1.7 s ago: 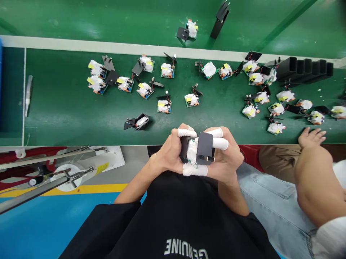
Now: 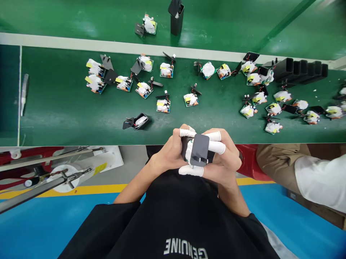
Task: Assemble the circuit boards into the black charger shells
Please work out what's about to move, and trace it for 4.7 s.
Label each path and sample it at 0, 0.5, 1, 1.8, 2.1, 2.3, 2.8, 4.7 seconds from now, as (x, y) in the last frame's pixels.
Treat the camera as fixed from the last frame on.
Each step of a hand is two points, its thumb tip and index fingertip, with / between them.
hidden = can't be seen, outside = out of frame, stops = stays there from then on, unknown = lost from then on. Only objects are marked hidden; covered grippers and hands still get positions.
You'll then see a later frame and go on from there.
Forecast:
left hand: (204, 163)/(191, 139) (203, 165)/(189, 140) (203, 159)/(188, 139) (202, 160)/(187, 139) (203, 160)/(186, 139) (203, 160)/(187, 139) (202, 160)/(186, 138) (165, 142)/(166, 121)
right hand: (181, 164)/(198, 146) (181, 160)/(197, 141) (182, 156)/(196, 140) (181, 155)/(196, 140) (182, 155)/(196, 139) (181, 154)/(196, 140) (182, 155)/(195, 139) (177, 157)/(191, 139)

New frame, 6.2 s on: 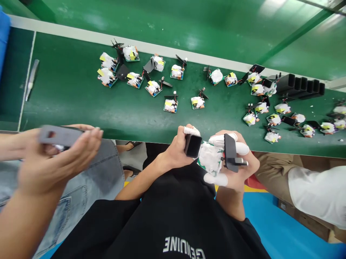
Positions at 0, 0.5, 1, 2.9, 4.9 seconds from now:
white-coated circuit board with black plug cap: (215, 157) (203, 152) (201, 152) (211, 154) (196, 149)
left hand: (203, 158)/(192, 138) (204, 158)/(194, 140) (191, 157)/(173, 118) (202, 152)/(190, 135) (208, 160)/(191, 135)
right hand: (200, 175)/(223, 147) (194, 163)/(212, 146) (192, 162)/(208, 146) (202, 179)/(218, 147) (189, 162)/(201, 142)

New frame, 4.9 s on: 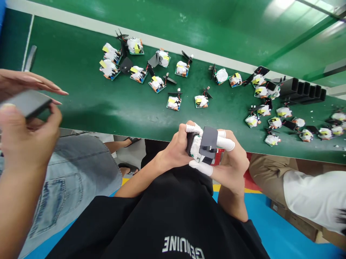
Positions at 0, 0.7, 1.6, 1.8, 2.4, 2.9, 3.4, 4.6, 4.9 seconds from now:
black charger shell: (190, 143) hidden (172, 122) (174, 126) (169, 129) (172, 130) (170, 132) (169, 147) (181, 143)
white-coated circuit board with black plug cap: (201, 147) (192, 122) (192, 120) (193, 123) (191, 125) (194, 125) (193, 127) (197, 147) (221, 146)
right hand: (193, 161)/(208, 140) (200, 128)/(196, 118) (197, 122)/(191, 119) (196, 124)/(192, 119) (190, 129)/(191, 125) (191, 125)/(190, 121) (192, 128)/(191, 122) (198, 163)/(193, 140) (220, 158)/(217, 135)

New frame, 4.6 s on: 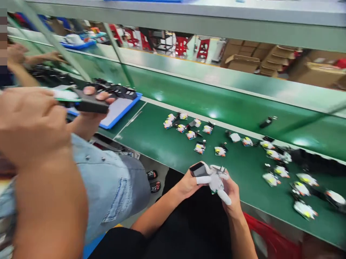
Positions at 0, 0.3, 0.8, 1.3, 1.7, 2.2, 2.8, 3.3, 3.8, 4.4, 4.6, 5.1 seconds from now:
black charger shell: (198, 170) (206, 172) (215, 174) (225, 183) (222, 185) (219, 183) (218, 183) (219, 184) (219, 184) (218, 184) (221, 182) (219, 187)
white-coated circuit board with black plug cap: (217, 180) (236, 183) (254, 192) (249, 192) (244, 193) (236, 190) (233, 189) (233, 188) (232, 188) (230, 187) (246, 189) (236, 190)
left hand: (213, 181)/(208, 174) (222, 183)/(213, 175) (223, 191)/(221, 166) (231, 196)/(233, 170) (232, 200)/(234, 175) (228, 197)/(231, 177) (226, 193)/(230, 180) (228, 199)/(231, 178) (229, 198)/(231, 180) (232, 206)/(228, 182) (230, 202)/(226, 177) (232, 207)/(230, 182)
right hand: (217, 191)/(214, 175) (234, 190)/(232, 175) (251, 208)/(258, 182) unknown

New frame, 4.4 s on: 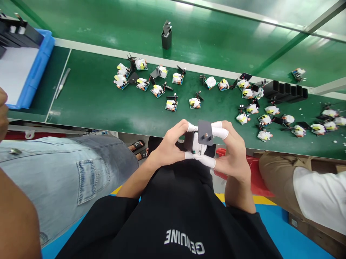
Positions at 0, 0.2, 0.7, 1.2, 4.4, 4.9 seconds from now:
black charger shell: (189, 141) (192, 138) (189, 144) (188, 144) (186, 125) (185, 124)
white-coated circuit board with black plug cap: (200, 142) (216, 139) (205, 143) (200, 147) (200, 127) (195, 122)
left hand: (203, 157)/(199, 135) (202, 155)/(198, 131) (203, 159)/(201, 136) (200, 155)/(199, 137) (194, 137)/(190, 111) (196, 135)/(192, 112)
right hand: (195, 155)/(203, 133) (207, 155)/(220, 131) (199, 160)/(210, 135) (195, 159)/(203, 140) (192, 137)/(202, 119) (189, 134)/(194, 116)

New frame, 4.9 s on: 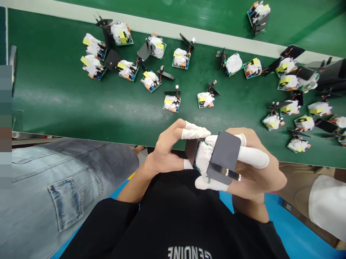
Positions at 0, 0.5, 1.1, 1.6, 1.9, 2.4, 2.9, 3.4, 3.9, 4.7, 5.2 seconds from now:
black charger shell: (191, 152) (191, 152) (193, 152) (193, 149) (193, 148) (207, 149) (221, 152) (222, 176) (218, 180) (216, 167) (216, 166)
white-coated circuit board with black plug cap: (210, 158) (208, 158) (206, 158) (206, 148) (209, 151) (236, 171) (293, 215) hidden (273, 225) (257, 206) (257, 210)
left hand: (208, 167)/(205, 136) (207, 167)/(204, 136) (209, 173)/(205, 139) (209, 180)/(201, 139) (212, 169)/(205, 135) (211, 168)/(212, 134) (223, 175)/(233, 126) unknown

